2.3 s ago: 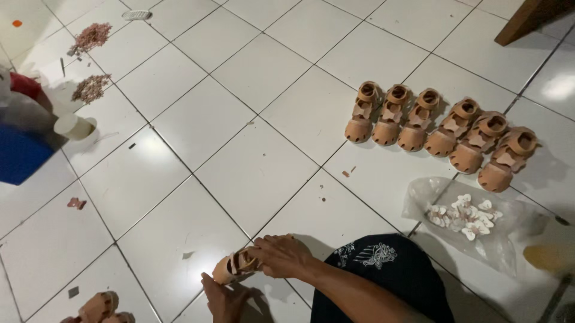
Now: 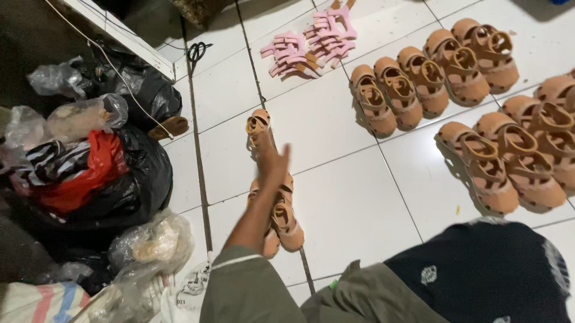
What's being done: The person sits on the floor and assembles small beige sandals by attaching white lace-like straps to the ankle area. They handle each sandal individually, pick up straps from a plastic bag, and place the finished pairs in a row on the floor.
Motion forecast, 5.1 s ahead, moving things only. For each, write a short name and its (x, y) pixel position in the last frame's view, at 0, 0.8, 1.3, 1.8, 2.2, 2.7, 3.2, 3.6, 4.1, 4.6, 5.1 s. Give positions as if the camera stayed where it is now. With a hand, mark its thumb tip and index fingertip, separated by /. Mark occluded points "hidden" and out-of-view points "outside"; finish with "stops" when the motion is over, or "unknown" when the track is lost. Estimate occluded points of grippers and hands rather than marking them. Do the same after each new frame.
small beige sandal: (260, 126) (325, 99) outside outside outside outside outside stops
small beige sandal: hidden (305, 142) (561, 238) outside outside outside outside outside outside stops
left hand: (293, 145)/(270, 127) (313, 136)/(312, 119) outside outside outside (545, 309)/outside (526, 287)/outside (530, 288)/outside (521, 280)/outside (521, 279)/outside (519, 278)/(573, 258)

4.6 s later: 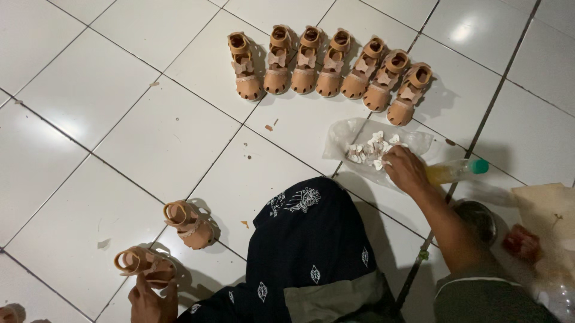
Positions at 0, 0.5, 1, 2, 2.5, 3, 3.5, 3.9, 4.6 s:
small beige bow with white backing: hidden (387, 164) (365, 161) (239, 289) (246, 286) (215, 266) (213, 254) (220, 222) (209, 236)
left hand: (176, 285)/(138, 270) (176, 285)/(137, 273) (170, 279)/(141, 274) (239, 301)/(242, 292) (241, 301)/(244, 299) (209, 282)/(214, 279) (198, 259)/(194, 254) (196, 218)/(158, 219) (198, 258)/(189, 246)
right hand: (384, 165)/(383, 156) (382, 160)/(386, 159) (366, 160)/(370, 157) (250, 279)/(248, 264) (382, 155)/(384, 148) (258, 217)/(252, 209) (221, 245)/(222, 245) (223, 222)/(226, 220) (217, 231)/(220, 230)

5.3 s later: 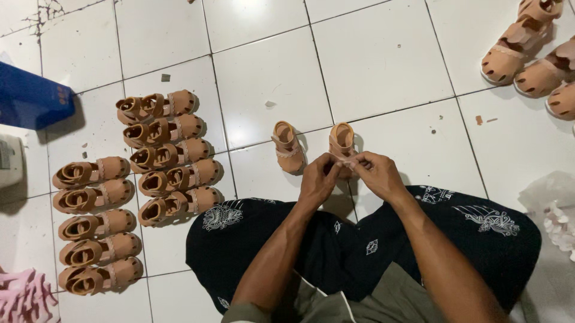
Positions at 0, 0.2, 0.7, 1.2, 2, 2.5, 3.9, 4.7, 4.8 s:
small beige sandal: (342, 148) (342, 148) (343, 150) (341, 151) (342, 155) (335, 204) (341, 207) (340, 199) (343, 198)
small beige bow with white backing: (346, 161) (347, 158) (344, 157) (342, 156) (342, 151) (341, 197) (345, 196) (345, 191) (346, 188)
left hand: (339, 164)/(335, 162) (339, 158)/(336, 158) (336, 156)/(332, 153) (335, 156)/(331, 153) (319, 150)/(323, 156) (306, 170)/(338, 170) (316, 172)/(344, 177) (310, 169)/(339, 167) (313, 169)/(343, 170)
right hand: (352, 163)/(352, 161) (354, 158)/(357, 157) (353, 154)/(358, 155) (352, 154)/(356, 154) (346, 168)/(355, 165) (361, 220)/(366, 192) (353, 225)/(350, 206) (354, 214)/(372, 182) (358, 215)/(370, 187)

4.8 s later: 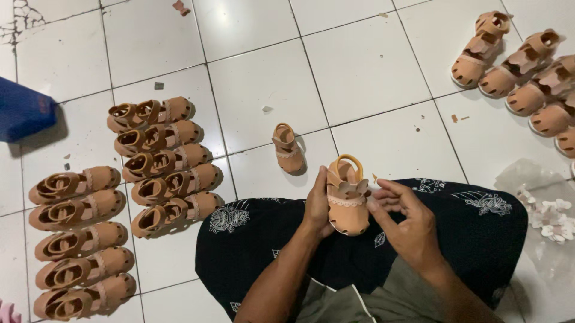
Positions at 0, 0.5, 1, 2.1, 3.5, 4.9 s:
small beige sandal: (347, 196) (351, 204) (344, 184) (355, 81) stops
small beige sandal: (288, 149) (288, 149) (288, 149) (287, 149) (324, 154) (343, 148)
small beige bow with white backing: (349, 188) (350, 194) (342, 177) (358, 72) stops
small beige bow with white backing: hidden hidden hidden hidden (542, 197) (425, 140)
left hand: (321, 168)/(348, 169) (332, 170)/(356, 172) (316, 162)/(338, 156) (305, 171)/(278, 142) (331, 181)/(322, 157) (346, 178)/(338, 149)
right hand: (370, 206)/(379, 180) (358, 206)/(357, 196) (361, 201)/(363, 179) (380, 214)/(373, 199) (539, 201)/(551, 192) (432, 148)/(432, 137)

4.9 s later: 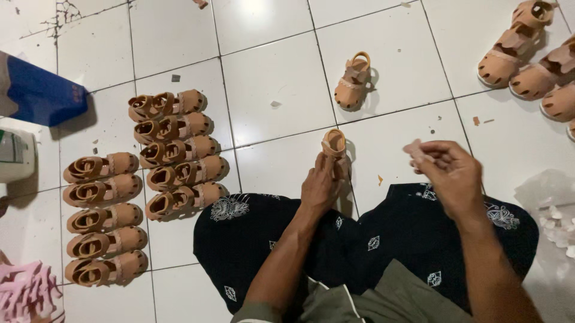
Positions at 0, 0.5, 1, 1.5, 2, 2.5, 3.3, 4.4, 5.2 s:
small beige sandal: (336, 153) (335, 155) (336, 156) (340, 159) (347, 161) (344, 160) (344, 160) (344, 163) (334, 180)
small beige bow with white backing: (415, 151) (367, 169) (369, 161) (348, 156) (363, 168) (348, 173) (345, 166) (346, 167) (335, 170)
left hand: (338, 182)/(331, 152) (317, 150)/(333, 134) (318, 146)/(332, 137) (323, 158)/(323, 140) (331, 176)/(331, 168) (329, 176)/(330, 167) (341, 168)/(335, 168) (341, 168)/(335, 168) (311, 163)/(338, 165)
right hand: (420, 159)/(423, 148) (366, 172)/(368, 168) (367, 160)/(366, 158) (355, 150)/(352, 147) (366, 170)/(368, 160) (353, 176)/(357, 163) (353, 166)/(357, 165) (353, 166)/(357, 165) (346, 196)/(353, 182)

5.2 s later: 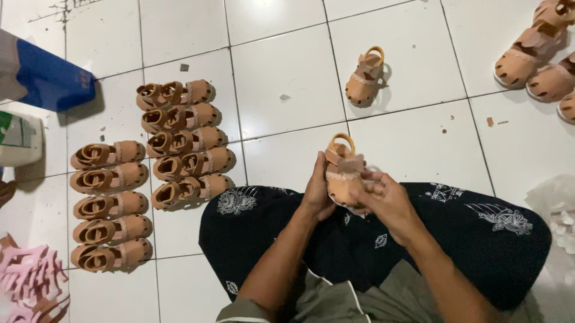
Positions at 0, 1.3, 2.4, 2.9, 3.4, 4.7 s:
small beige sandal: (344, 173) (352, 193) (350, 185) (355, 197) (351, 184) (310, 137)
small beige bow with white backing: (346, 163) (353, 189) (353, 181) (357, 190) (352, 175) (314, 133)
left hand: (322, 155)/(348, 158) (336, 164)/(362, 169) (324, 167)/(346, 167) (339, 168)/(367, 174) (328, 163)/(366, 170) (289, 138)/(302, 136)
right hand: (356, 189)/(363, 176) (364, 206)/(360, 191) (368, 198)/(390, 166) (367, 208)/(363, 190) (381, 196)/(383, 174) (357, 105)/(376, 76)

